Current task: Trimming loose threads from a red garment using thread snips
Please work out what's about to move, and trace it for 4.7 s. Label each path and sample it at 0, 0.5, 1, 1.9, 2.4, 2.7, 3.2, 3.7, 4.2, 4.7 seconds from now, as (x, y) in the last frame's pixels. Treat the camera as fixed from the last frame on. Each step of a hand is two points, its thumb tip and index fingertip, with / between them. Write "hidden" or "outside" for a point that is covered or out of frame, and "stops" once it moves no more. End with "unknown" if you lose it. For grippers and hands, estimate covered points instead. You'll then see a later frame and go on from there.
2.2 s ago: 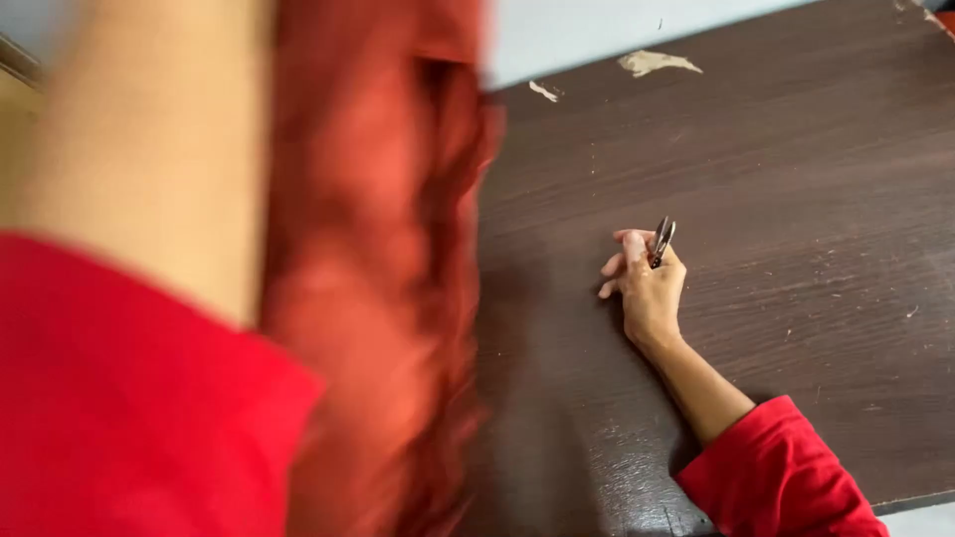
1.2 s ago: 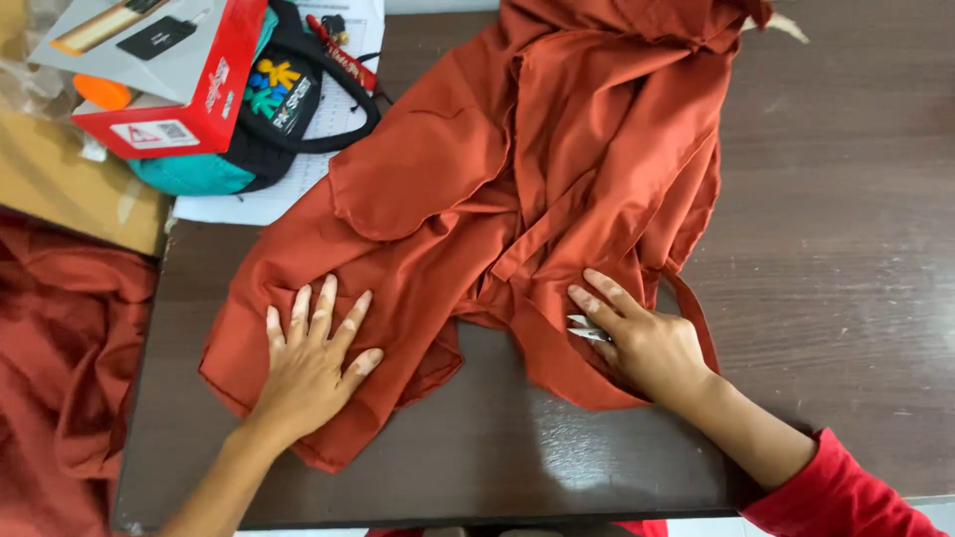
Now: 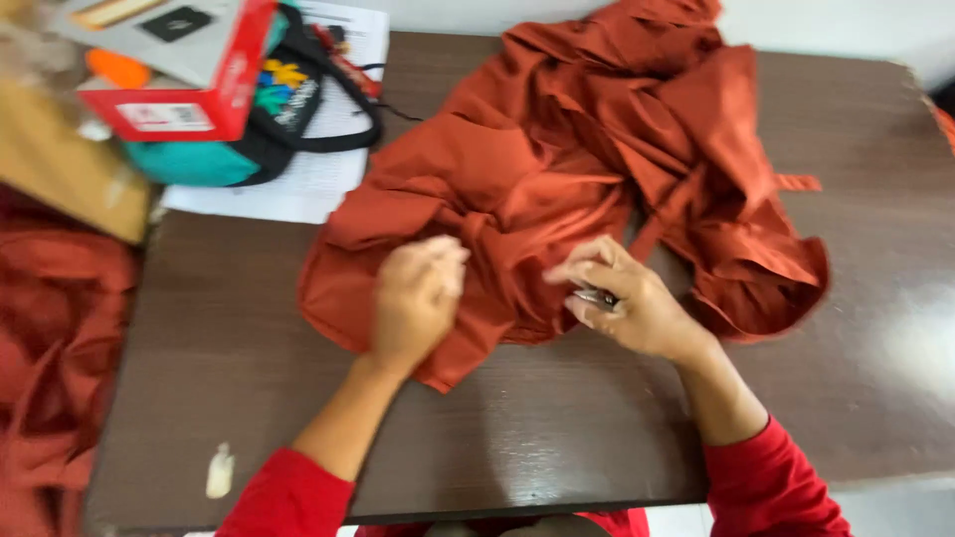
rust-red garment with straps: (567, 186) (555, 205) (577, 216) (567, 210) (546, 211) (521, 216) (442, 203) (451, 193) (416, 210) (412, 224)
metal thread snips: (598, 297) (609, 302) (756, 221) (592, 265) (619, 235) (660, 128) (690, 203) (771, 208) (638, 185) (584, 271)
left hand: (463, 264)/(469, 253) (477, 285)/(441, 226) (430, 243)/(433, 225) (432, 251)/(415, 217) (494, 313)/(471, 241) (403, 272)/(415, 245) (505, 263)/(512, 236) (500, 273)/(512, 249) (502, 271)/(507, 250) (528, 273)/(514, 270)
right hand: (580, 302)/(563, 279) (567, 302)/(562, 303) (736, 215)/(767, 198) (594, 272)/(595, 245) (589, 221)/(577, 227) (668, 147)/(668, 124) (665, 215)/(658, 196) (738, 193)/(736, 165) (592, 183)/(599, 173) (542, 274)/(554, 281)

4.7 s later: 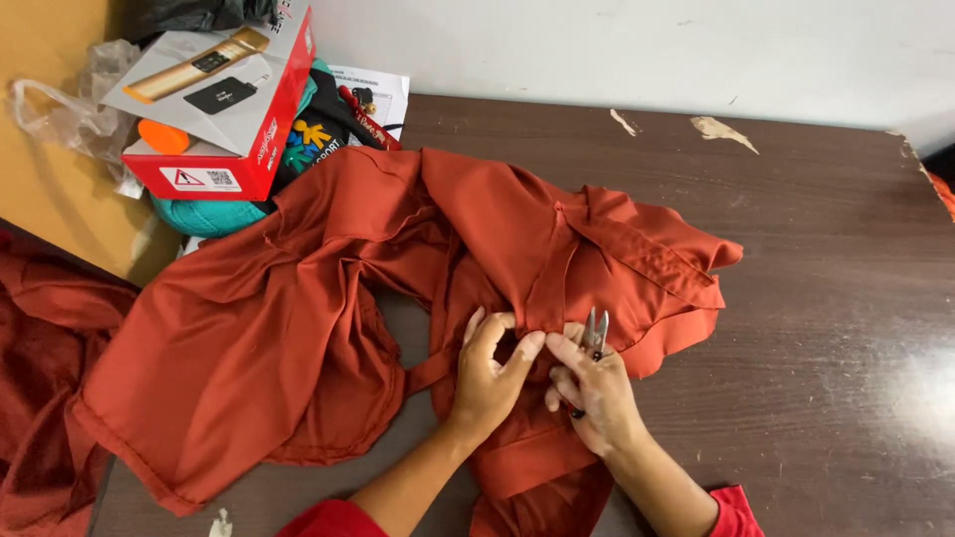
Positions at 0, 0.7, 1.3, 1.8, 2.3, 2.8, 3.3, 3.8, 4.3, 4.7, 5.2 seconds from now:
rust-red garment with straps: (425, 283) (443, 279) (432, 282) (445, 276) (463, 286) (488, 265) (490, 279) (611, 240) (628, 269) (630, 278) (524, 294)
metal thread snips: (595, 336) (624, 329) (656, 385) (626, 478) (820, 326) (593, 209) (625, 236) (656, 262) (611, 357) (717, 478) (766, 444)
left hand: (540, 337)/(525, 332) (482, 306)/(488, 319) (484, 302)/(487, 308) (489, 304)/(493, 310) (299, 378)/(311, 364) (500, 472)/(465, 402) (372, 394)/(406, 380) (424, 366)/(438, 345) (506, 372)/(515, 344) (497, 363)/(507, 343) (312, 265)/(294, 240)
right hand: (553, 337)/(565, 344) (595, 318)/(582, 303) (610, 386)/(597, 378) (601, 482)/(588, 471) (784, 300)/(805, 320) (576, 214)/(578, 202) (569, 317)/(558, 301) (669, 273)/(661, 259) (608, 363)/(606, 339) (672, 494)/(672, 512) (734, 428)/(712, 419)

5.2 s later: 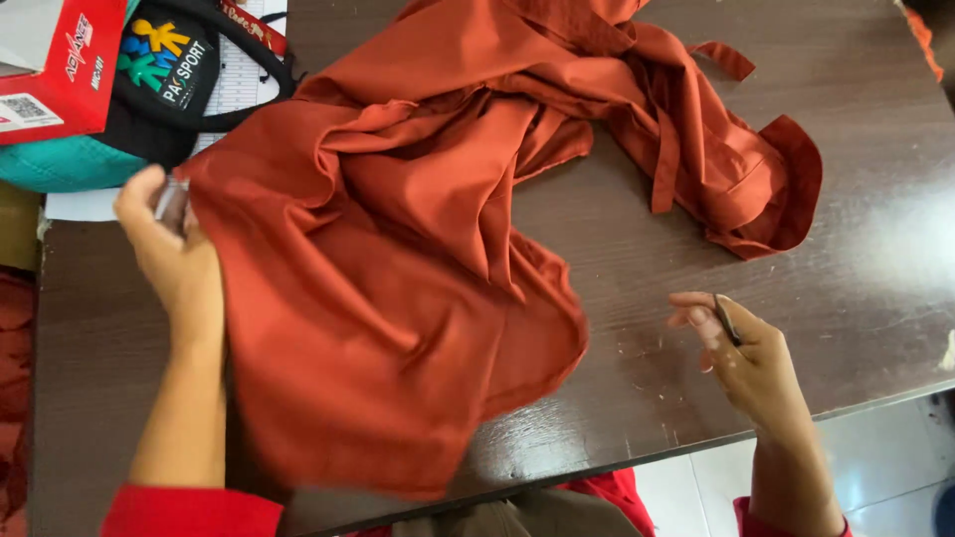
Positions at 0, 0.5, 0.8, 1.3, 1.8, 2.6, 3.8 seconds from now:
rust-red garment with straps: (463, 201) (451, 207) (469, 173) (499, 170) (472, 214) (464, 195) (427, 250)
metal thread snips: (725, 319) (646, 287) (764, 188) (540, 369) (745, 180) (799, 223) (644, 292)
left hand: (195, 201)/(159, 172) (249, 274)/(241, 261) (242, 260)/(222, 259) (433, 224)/(413, 243) (291, 232)/(168, 218) (600, 198)/(603, 182) (507, 262)/(517, 262)
right hand: (693, 309)/(671, 303) (618, 282)/(625, 302) (720, 188)/(753, 159) (550, 377)/(517, 321) (737, 189)/(753, 172) (697, 189)/(714, 166) (596, 290)/(625, 232)

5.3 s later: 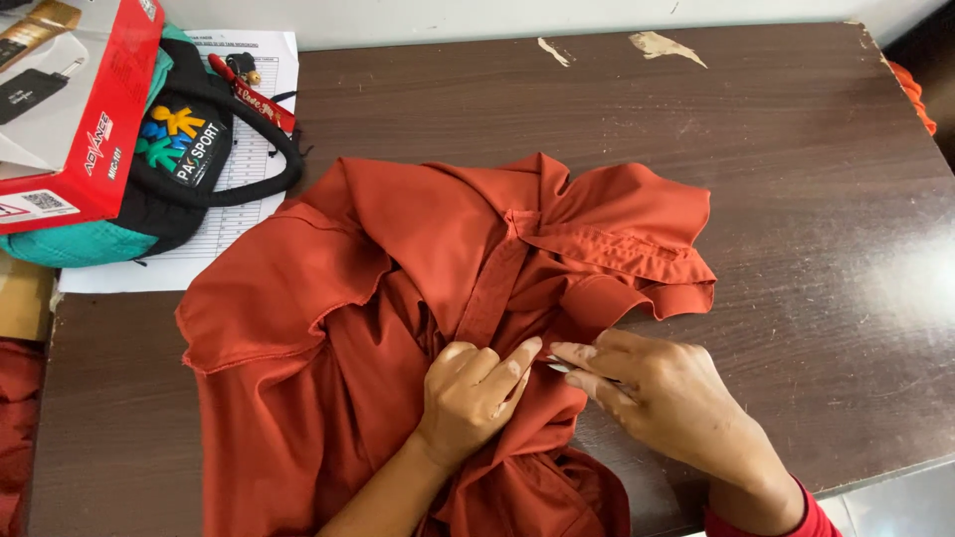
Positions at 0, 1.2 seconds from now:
metal thread snips: (575, 368) (633, 270)
left hand: (523, 352)/(536, 342) (542, 386)/(556, 370)
right hand: (573, 384)/(549, 351) (611, 281)/(620, 271)

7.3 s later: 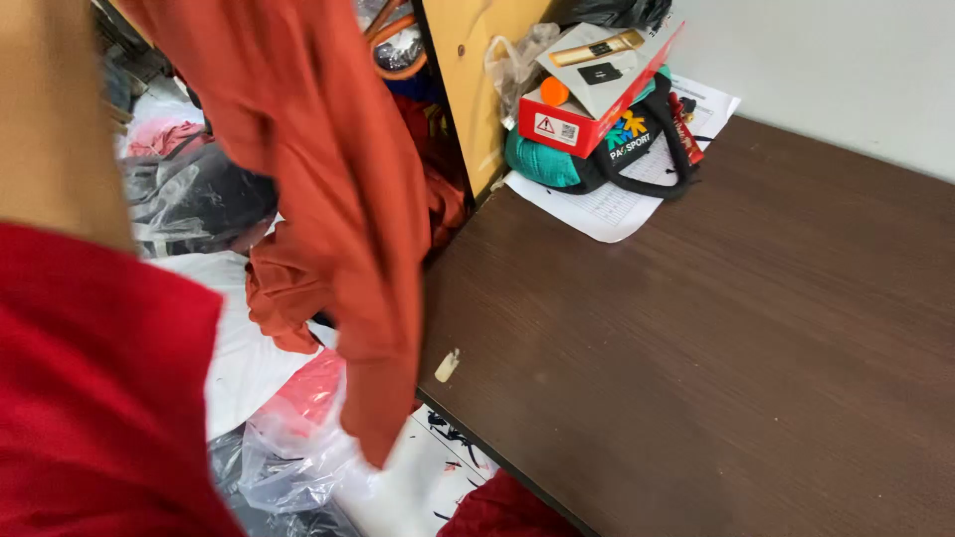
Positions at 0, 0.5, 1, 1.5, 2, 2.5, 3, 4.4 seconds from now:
rust-red garment with black label: hidden hidden (791, 459) (744, 420) (712, 398) (690, 404) (693, 400) (793, 367)
metal thread snips: hidden hidden hidden hidden (867, 525) (857, 530) (919, 454) outside

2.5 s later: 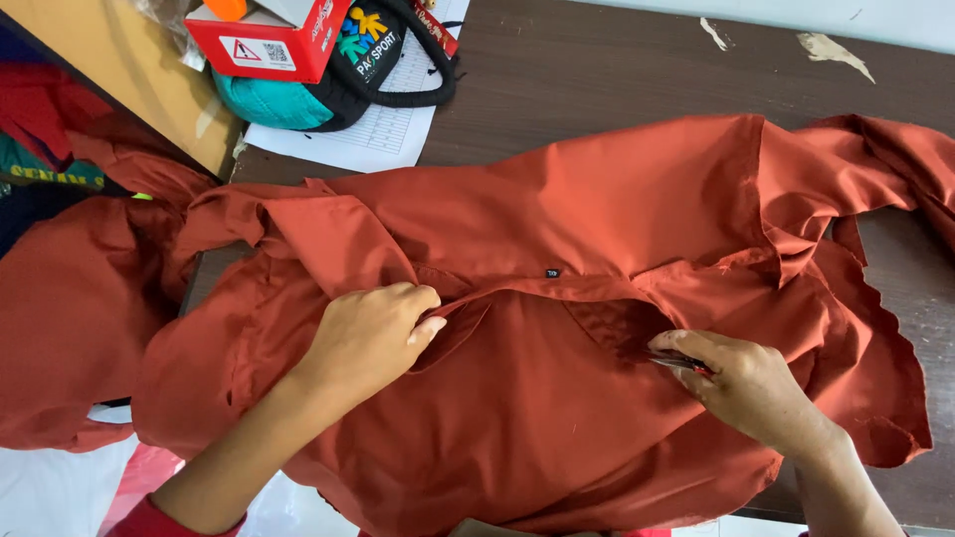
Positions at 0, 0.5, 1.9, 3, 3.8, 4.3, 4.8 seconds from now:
rust-red garment with black label: (530, 321) (530, 316) (589, 264) (584, 86) (549, 164) (536, 133) (635, 147)
metal thread snips: (679, 361) (701, 281) (907, 181) outside (874, 226) (623, 171) hidden
left hand: (433, 317)/(422, 314) (413, 305)/(427, 316) (424, 110)/(413, 52) (324, 23)/outside (435, 238)/(426, 237) (297, 232)/(295, 225) (364, 242)/(363, 218)
right hand: (685, 374)/(660, 342) (664, 290)/(666, 283) (874, 165)/(858, 145) outside (825, 249)/(829, 235) (646, 179)/(633, 165) (807, 229)/(806, 232)

